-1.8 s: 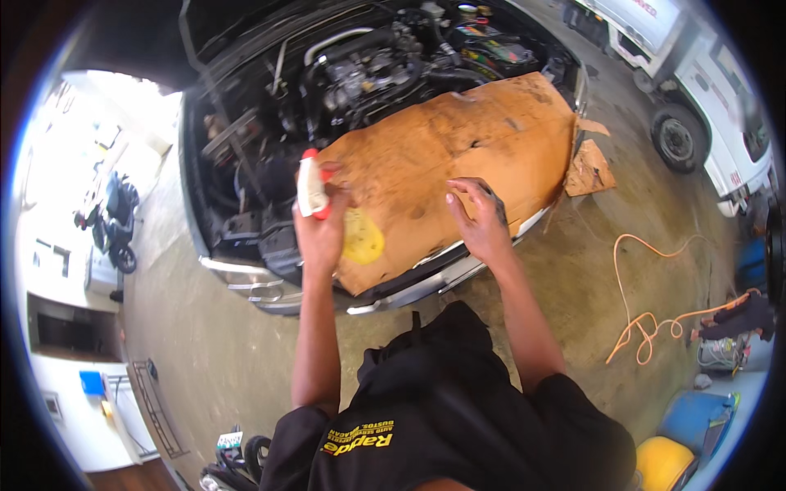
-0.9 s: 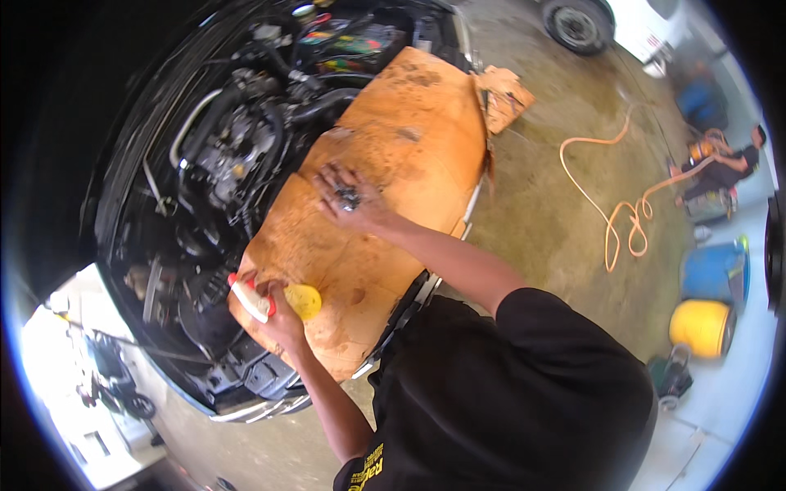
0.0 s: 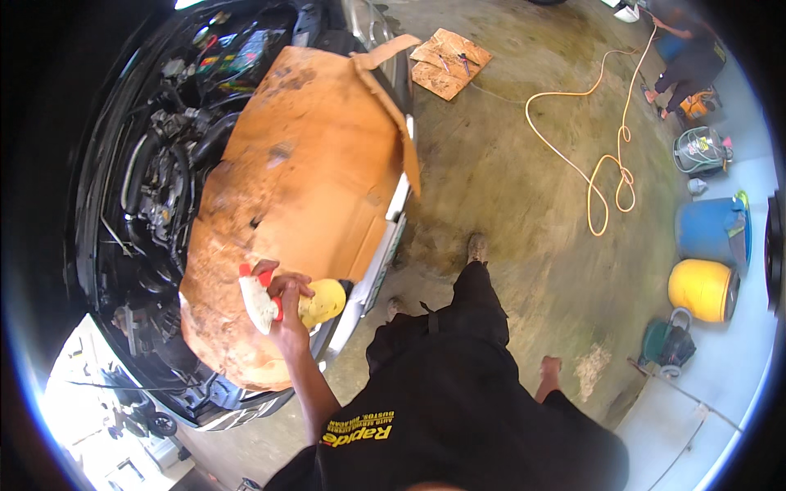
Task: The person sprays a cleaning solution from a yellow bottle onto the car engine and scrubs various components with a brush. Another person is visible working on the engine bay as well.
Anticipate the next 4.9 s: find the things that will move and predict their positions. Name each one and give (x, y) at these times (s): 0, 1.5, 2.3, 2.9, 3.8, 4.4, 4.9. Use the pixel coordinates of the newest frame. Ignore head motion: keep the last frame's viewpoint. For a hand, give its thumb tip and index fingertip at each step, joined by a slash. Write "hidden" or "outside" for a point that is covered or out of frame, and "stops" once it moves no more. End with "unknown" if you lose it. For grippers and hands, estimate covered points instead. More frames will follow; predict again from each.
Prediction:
yellow spray bottle with white and red trigger: (298, 302) (451, 45) (452, 41) (451, 39) (454, 51) (536, 115) (602, 229)
smaller cardboard sheet with handwriting: (448, 64) (448, 64) (448, 64) (456, 71) (454, 6) outside outside
red and white toothbrush: hidden (440, 23) (448, 50) (469, 34) outside outside outside
black detailing brush with red collar: (464, 61) (464, 61) (449, 62) (495, 67) outside outside hidden
left hand: (291, 283)/(267, 263) (450, 43)/(443, 44) (450, 41)/(444, 43) (450, 39)/(444, 40) (456, 50)/(450, 49) (525, 119)/(521, 120) (595, 247)/(593, 263)
right hand: (544, 365)/(544, 367) (485, 63)/(489, 61) (445, 68)/(452, 68) (485, 64)/(490, 67) outside outside unknown

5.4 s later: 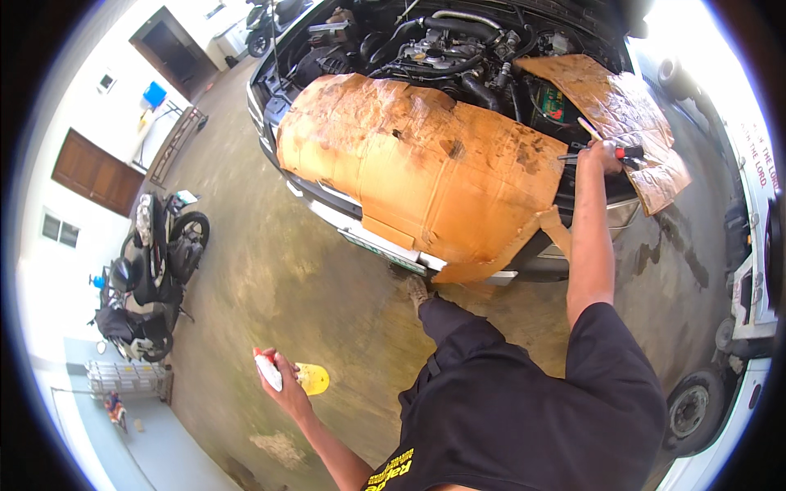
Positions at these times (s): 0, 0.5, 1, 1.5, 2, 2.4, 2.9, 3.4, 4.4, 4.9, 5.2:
yellow spray bottle with white and red trigger: (297, 377) (249, 195) (307, 81) (339, 91) (365, 88) (362, 89) (368, 92) (366, 94) stops
red and white toothbrush: (591, 130) (510, 158) hidden hidden hidden hidden hidden hidden hidden hidden hidden
black detailing brush with red collar: (612, 153) (510, 120) (493, 134) (478, 121) (476, 114) (476, 111) (472, 107) (468, 105) (457, 94) stops
left hand: (279, 356)/(272, 350) (239, 162)/(233, 156) (320, 59)/(321, 58) (359, 74)/(361, 69) (388, 66)/(394, 66) (393, 68)/(390, 75) (401, 67)/(398, 75) (398, 67)/(394, 76) (386, 68)/(383, 77) (387, 64)/(388, 71) (381, 67)/(382, 73)
right hand: (608, 134)/(606, 139) (500, 124)/(511, 127) (499, 149)/(531, 142) (514, 151)/(526, 147) (511, 150)/(521, 143) (502, 151)/(519, 146) (504, 151)/(519, 147) (507, 151)/(519, 145) (502, 146)/(513, 141) (503, 143)/(514, 140) (507, 147)/(519, 147)

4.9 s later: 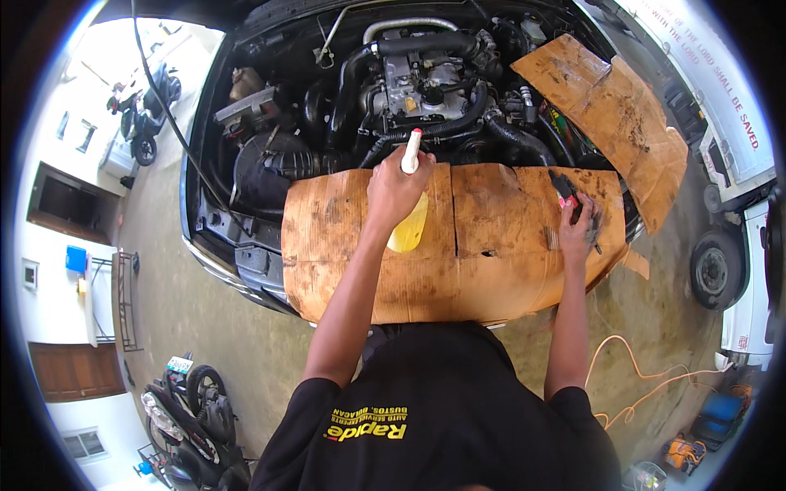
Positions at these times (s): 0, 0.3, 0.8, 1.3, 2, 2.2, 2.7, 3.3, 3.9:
red and white toothbrush: hidden hidden (565, 219) (567, 212) (516, 185) (506, 187) (575, 220) (507, 188) (508, 198)
black detailing brush with red collar: (572, 201) (574, 204) (571, 219) stops
left hand: (430, 154)/(422, 160) (419, 162)/(415, 166) (406, 171)/(405, 176) (418, 177)/(411, 176) (410, 178)/(408, 176) (414, 178)/(411, 175) (413, 182)/(412, 177) (412, 185)/(411, 181) (425, 164)/(421, 164)
right hand: (571, 201)/(582, 195) (574, 203)/(583, 198) (585, 221)/(593, 214) (571, 219)/(575, 216) (527, 200)/(525, 189) (514, 201)/(514, 191) (576, 227)/(580, 208) (494, 178)/(492, 180) (501, 185)/(494, 182)

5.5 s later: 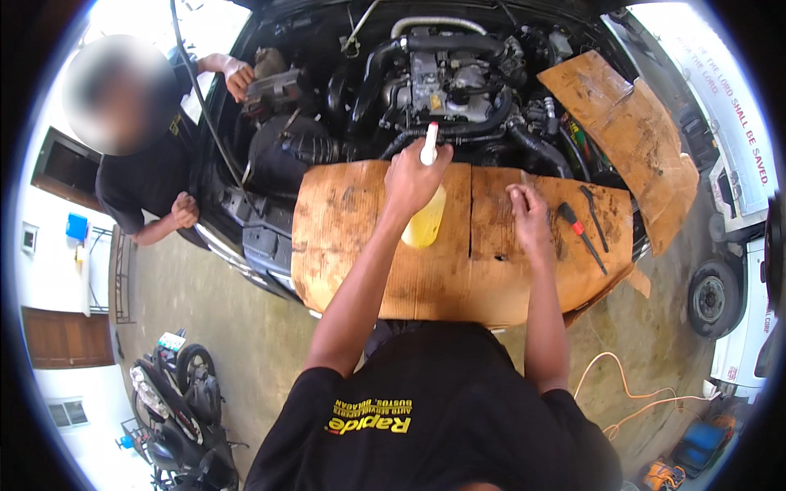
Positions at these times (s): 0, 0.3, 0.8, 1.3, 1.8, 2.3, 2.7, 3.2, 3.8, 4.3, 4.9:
left hand: (448, 149)/(437, 159) (451, 154)/(440, 162) (451, 156)/(440, 161) (456, 155)/(444, 163) (451, 148)/(439, 160) (461, 157)/(448, 165) (478, 162)/(461, 168) (485, 172)/(470, 169) (474, 166)/(466, 167) (455, 162)/(449, 160) (455, 163)/(445, 166)
right hand: (513, 189)/(511, 188) (504, 196)/(508, 190) (503, 196)/(508, 190) (504, 198)/(509, 190) (505, 199)/(509, 189) (504, 198)/(509, 191) (502, 200)/(508, 192) (501, 200)/(506, 192) (498, 203)/(504, 194) (503, 200)/(508, 192) (506, 194)/(511, 187)

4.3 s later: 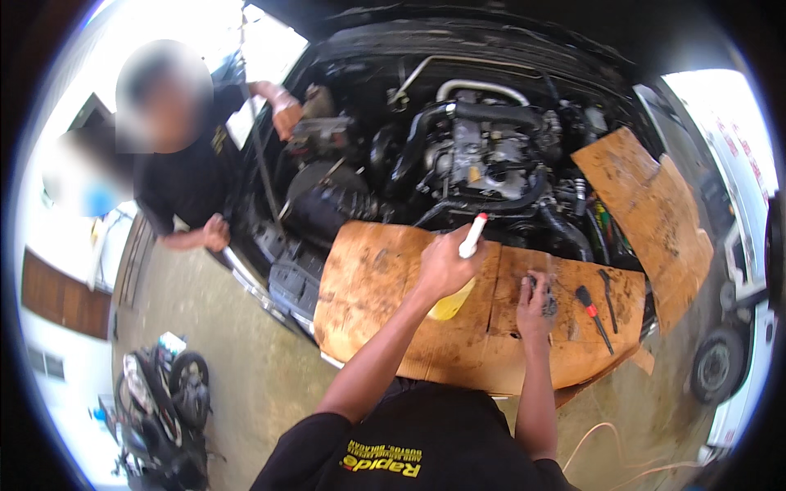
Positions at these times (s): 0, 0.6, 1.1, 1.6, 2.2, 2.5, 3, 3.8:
red and white toothbrush: (548, 280) (547, 275) (546, 266) (601, 215) (660, 105) (578, 34) (575, 150) (523, 235)
left hand: (484, 246)/(478, 242) (484, 248)/(473, 248) (477, 243)/(471, 242) (470, 239)/(468, 224) (478, 250)/(474, 232) (473, 253)/(471, 235) (476, 252)/(472, 244) (472, 230)/(466, 229)
right hand: (522, 280)/(528, 273) (526, 275)/(532, 268) (532, 267)/(535, 262) (524, 209)/(520, 199) (658, 117)/(661, 103) (589, 52)/(582, 29) (577, 163)/(575, 154) (530, 248)/(532, 236)

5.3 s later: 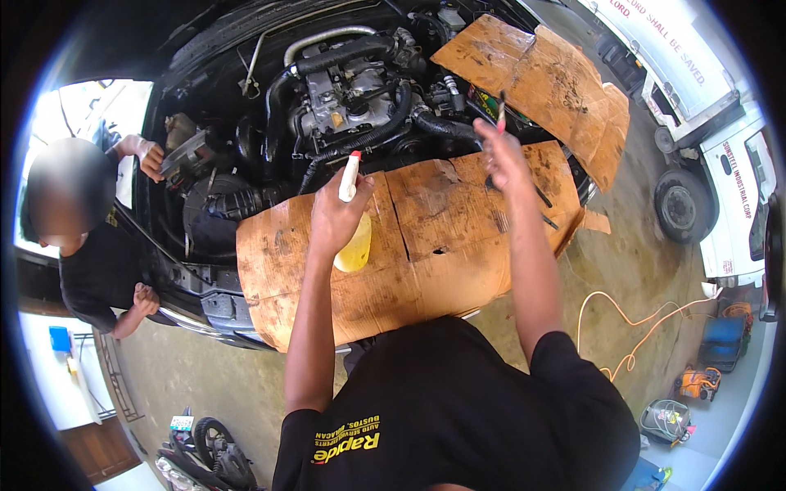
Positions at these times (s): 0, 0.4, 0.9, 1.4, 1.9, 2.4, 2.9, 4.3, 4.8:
red and white toothbrush: (501, 118) (489, 69) (428, 118) (432, 114) (433, 116) (429, 122) (424, 120) (422, 90) (412, 124)
left hand: (370, 179)/(363, 189) (371, 180)/(361, 184) (371, 182)/(359, 180) (369, 181)/(357, 177) (369, 179)/(357, 178) (365, 181)/(355, 185) (364, 184)/(358, 178) (357, 188)/(353, 187) (362, 182)/(354, 184)
right hand: (477, 121)/(482, 135) (451, 88)/(471, 92) (413, 123)/(430, 133) (411, 128)/(425, 136) (412, 132)/(431, 140) (410, 136)/(432, 143) (407, 134)/(412, 120) (405, 110)/(418, 118) (406, 128)/(411, 130)

